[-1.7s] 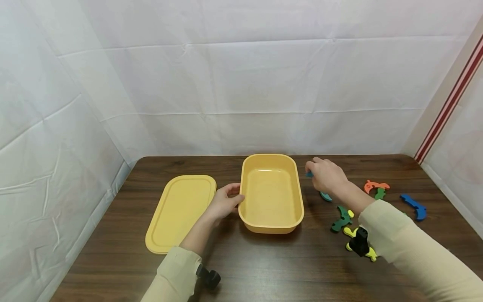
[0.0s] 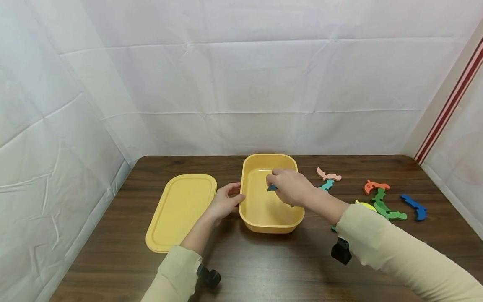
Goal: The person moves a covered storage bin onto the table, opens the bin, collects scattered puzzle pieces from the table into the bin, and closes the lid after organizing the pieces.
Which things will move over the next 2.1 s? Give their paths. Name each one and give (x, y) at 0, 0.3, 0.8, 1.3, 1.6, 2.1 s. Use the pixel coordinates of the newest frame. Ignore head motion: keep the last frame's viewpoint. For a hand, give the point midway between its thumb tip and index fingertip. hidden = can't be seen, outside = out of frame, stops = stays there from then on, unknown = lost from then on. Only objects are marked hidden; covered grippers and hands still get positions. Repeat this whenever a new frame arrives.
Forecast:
teal-blue curved puzzle piece: (272, 188) (267, 192) (262, 198) (260, 202) (270, 216) (270, 216)
right hand: (266, 187) (261, 191) (257, 197) (255, 200) (254, 201) (256, 196)

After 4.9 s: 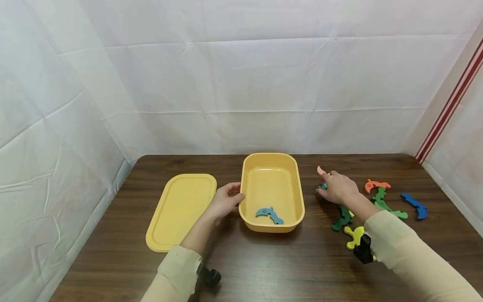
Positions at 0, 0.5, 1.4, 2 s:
right hand: (309, 177) (313, 184) stops

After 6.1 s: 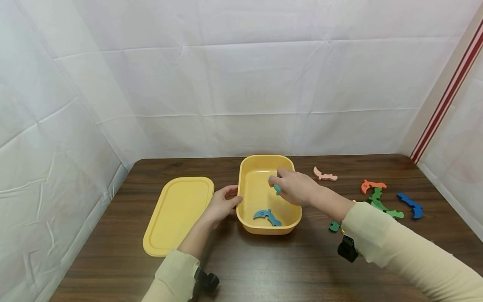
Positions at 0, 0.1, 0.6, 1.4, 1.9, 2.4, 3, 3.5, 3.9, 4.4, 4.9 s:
light turquoise curved puzzle piece: (277, 189) (276, 190) (275, 193) (276, 205) stops
dark green curved puzzle piece: (334, 226) (334, 226) (334, 226) (334, 226) (334, 226) (334, 226) (334, 226) (334, 226) (334, 226) (335, 225) (326, 222)
right hand: (270, 188) (268, 190) (267, 193) (269, 188) (279, 190) (288, 195) (301, 206) (315, 218) (321, 222) (325, 223) (317, 219)

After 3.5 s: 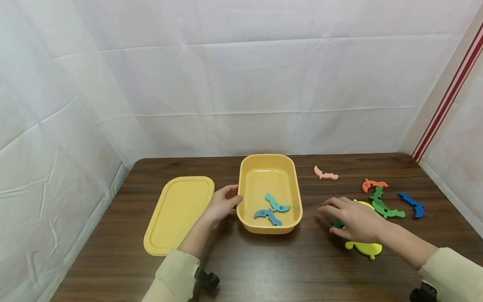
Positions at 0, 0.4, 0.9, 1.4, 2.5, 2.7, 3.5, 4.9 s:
dark green curved puzzle piece: (337, 224) (337, 224) (335, 225) (326, 222) (320, 220) (320, 219) (321, 208) (311, 181)
right hand: (315, 217) (321, 221) (326, 222) (318, 218) (314, 217) (314, 215) (316, 206) (304, 181)

